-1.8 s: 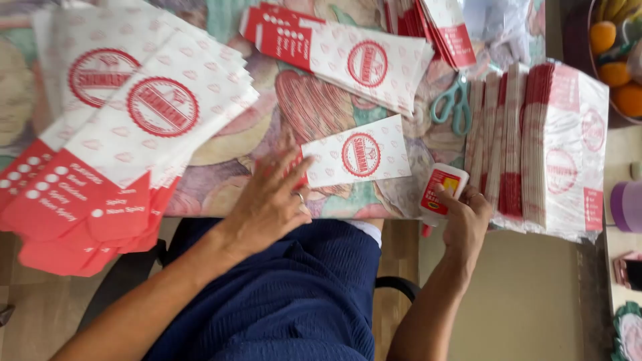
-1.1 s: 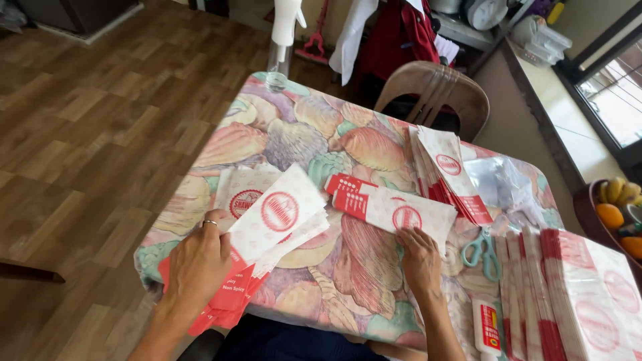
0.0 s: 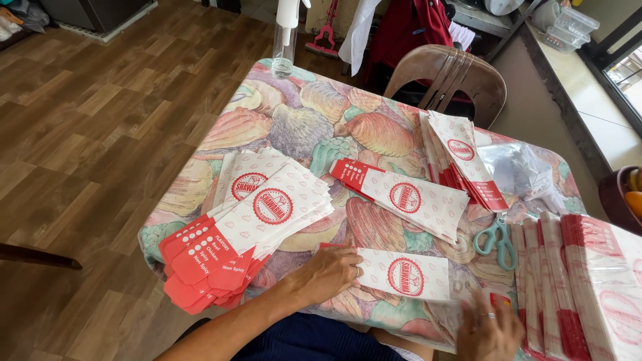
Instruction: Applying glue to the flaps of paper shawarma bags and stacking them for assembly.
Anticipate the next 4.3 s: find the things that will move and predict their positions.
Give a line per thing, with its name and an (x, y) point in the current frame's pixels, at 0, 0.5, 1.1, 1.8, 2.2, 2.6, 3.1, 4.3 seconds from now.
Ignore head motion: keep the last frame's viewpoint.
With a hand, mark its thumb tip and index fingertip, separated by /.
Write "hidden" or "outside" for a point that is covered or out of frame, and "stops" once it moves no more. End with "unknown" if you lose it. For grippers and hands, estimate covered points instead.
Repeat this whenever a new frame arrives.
white glue bottle with red cap: (498, 306) (488, 310) (494, 314) (462, 309) (384, 282) (389, 273) (499, 301) (485, 299)
red and white paper shawarma bag: (386, 273) (385, 268) (382, 265) (381, 264) (376, 258) (375, 255) (375, 264) (380, 262)
left hand: (360, 284)/(348, 282) (338, 267)/(343, 273) (359, 248)/(351, 249) (355, 243)/(349, 245) (357, 240)/(352, 245) (358, 245)/(356, 248) (352, 259)/(348, 263) (349, 287)/(358, 276)
right hand: (465, 301)/(479, 290) (477, 317)/(505, 320) (477, 322)/(512, 327) (453, 317)/(479, 319) (379, 290)/(404, 286) (397, 278)/(420, 284) (514, 301)/(515, 298) (360, 305)/(381, 274)

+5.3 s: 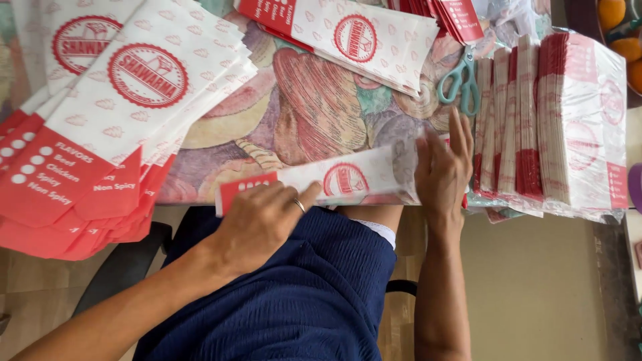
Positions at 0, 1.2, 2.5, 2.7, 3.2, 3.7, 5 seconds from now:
white glue bottle with red cap: (458, 166) (458, 166) (461, 193) (455, 194) (383, 179) (326, 156) (455, 171)
red and white paper shawarma bag: (316, 185) (109, 125) stops
red and white paper shawarma bag: (331, 29) (336, 151) (335, 151) (334, 152) (336, 149) (335, 135) (340, 153)
left hand: (299, 202)/(314, 189) (295, 171)/(301, 169) (303, 136)/(300, 137) (303, 132)/(300, 137) (303, 127)/(298, 132) (302, 126)/(298, 136) (263, 194)/(272, 152)
right hand: (421, 138)/(427, 128) (394, 187)/(393, 182) (458, 199)/(482, 192) (453, 200)/(476, 194) (380, 184)/(399, 183) (329, 165)/(349, 149) (395, 205)/(397, 180)

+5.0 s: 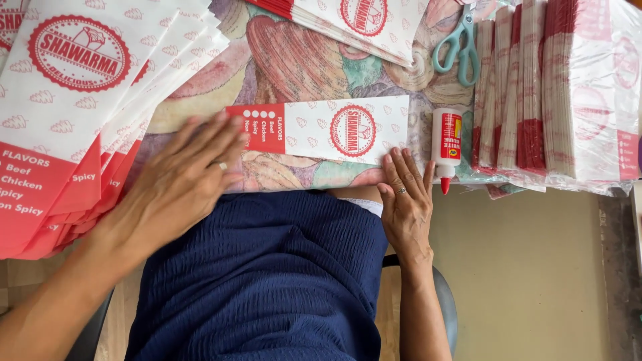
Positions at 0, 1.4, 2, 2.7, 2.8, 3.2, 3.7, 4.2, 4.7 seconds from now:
white glue bottle with red cap: (447, 143) (447, 143) (446, 144) (435, 158) (451, 158) (428, 159) (437, 162) (288, 156) (337, 205)
red and white paper shawarma bag: (323, 129) (173, 139) (57, 111) stops
red and white paper shawarma bag: (339, 9) (326, 134) (328, 133) (325, 134) (324, 134) (324, 134) (324, 133) (318, 123) (326, 135)
left hand: (238, 178)/(245, 131) (214, 135)/(219, 120) (294, 161)/(290, 155) (289, 122)/(277, 131) (287, 120)/(277, 130) (289, 120)/(276, 131) (290, 120)/(281, 124) (291, 119)/(281, 127) (295, 191)/(304, 160)
right hand: (383, 184)/(386, 157) (372, 161)/(355, 153) (431, 160)/(454, 150) (425, 162)/(452, 149) (444, 162)/(472, 149) (417, 162)/(445, 149) (429, 159)/(447, 163) (285, 161)/(307, 143) (343, 203)/(353, 156)

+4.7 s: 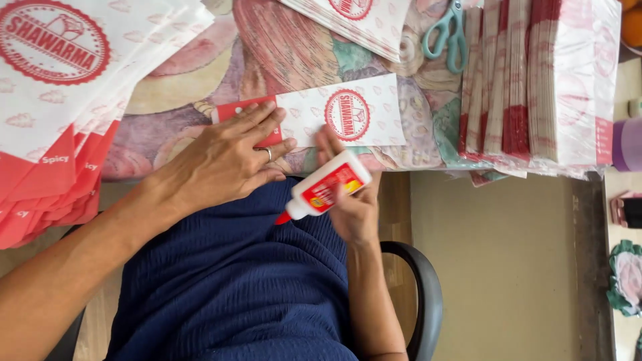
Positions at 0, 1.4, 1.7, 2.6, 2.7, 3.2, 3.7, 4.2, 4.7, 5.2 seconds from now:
white glue bottle with red cap: (327, 187) (453, 117) (453, 117) (453, 117) (453, 117) (455, 111) (442, 117) (438, 138) (439, 147) (387, 139)
red and white paper shawarma bag: (315, 117) (121, 56) (6, 73) stops
red and white paper shawarma bag: (334, 5) outside (312, 103) stops
left hand: (283, 174)/(292, 143) (27, 85)/(38, 99) outside (262, 136)/(258, 133) (262, 136)/(259, 133) (255, 129)/(254, 136) (262, 129)/(249, 134) (250, 92)/(255, 90) (247, 90)/(252, 91) (246, 84)/(258, 96)
right hand: (333, 186)/(342, 138) (368, 39)/(357, 16) (377, 134)/(360, 124) (372, 144)/(370, 143) (372, 145)/(370, 142) (439, 123)/(474, 104) (434, 126)/(481, 95) (430, 143)/(458, 134) (433, 150)/(456, 151) (381, 141)/(405, 143)

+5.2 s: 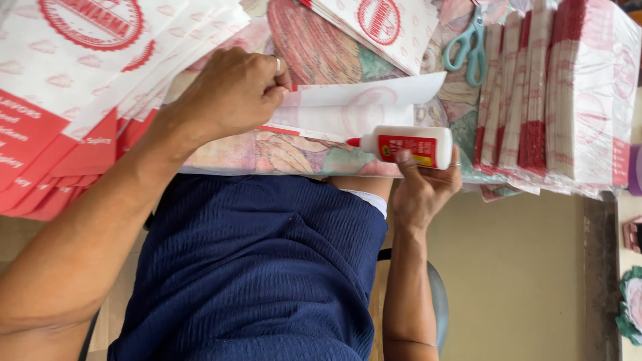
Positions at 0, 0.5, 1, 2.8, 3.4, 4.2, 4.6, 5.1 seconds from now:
white glue bottle with red cap: (406, 146) (320, 118) (352, 171) (465, 142) (464, 136) (476, 146) (442, 139) (462, 143)
red and white paper shawarma bag: (336, 112) (333, 95) (333, 113) (49, 59) (63, 54) stops
red and white paper shawarma bag: (359, 12) (359, 12) (359, 12) (342, 90) (336, 116) stops
left hand: (275, 86)/(284, 98) (272, 95)/(282, 102) (277, 158)/(289, 134) (50, 92)/(48, 63) (298, 141)/(291, 141) (296, 126)/(282, 137) (291, 110)/(277, 121) (289, 106)/(277, 122)
right hand: (400, 148)/(422, 152) (317, 128)/(345, 102) (357, 171)/(364, 136) (396, 121)/(389, 113) (457, 141)/(481, 119) (471, 143)/(488, 140) (443, 143)/(468, 137) (456, 146)/(481, 146)

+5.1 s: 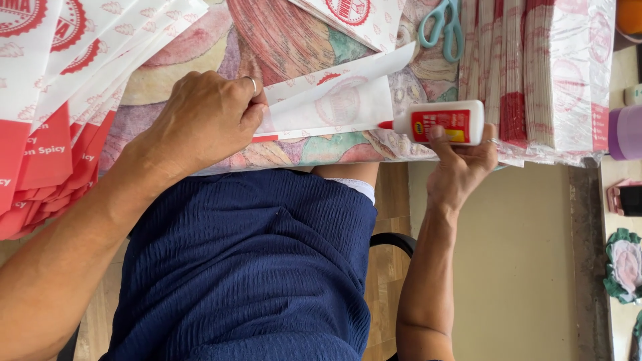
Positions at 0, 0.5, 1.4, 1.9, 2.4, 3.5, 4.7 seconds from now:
white glue bottle with red cap: (439, 123) (324, 132) (366, 164) (390, 151) (429, 125) (432, 120) (446, 137)
red and white paper shawarma bag: (309, 105) (309, 105) (308, 107) (309, 107) (307, 118) (14, 68) (14, 68)
red and white paper shawarma bag: (333, 5) (333, 5) (333, 5) (333, 5) (333, 5) (306, 107) (308, 104)
left hand: (256, 100)/(246, 117) (256, 98)/(255, 105) (269, 152)/(276, 135) (231, 168)/(247, 128) (282, 163)/(297, 135) (250, 131)/(261, 123) (247, 96)/(250, 99)
right hand: (434, 127)/(458, 125) (322, 140)/(348, 124) (378, 162)/(375, 134) (397, 148)/(397, 123) (428, 119)/(437, 114) (382, 124)/(380, 111) (434, 138)/(462, 139)

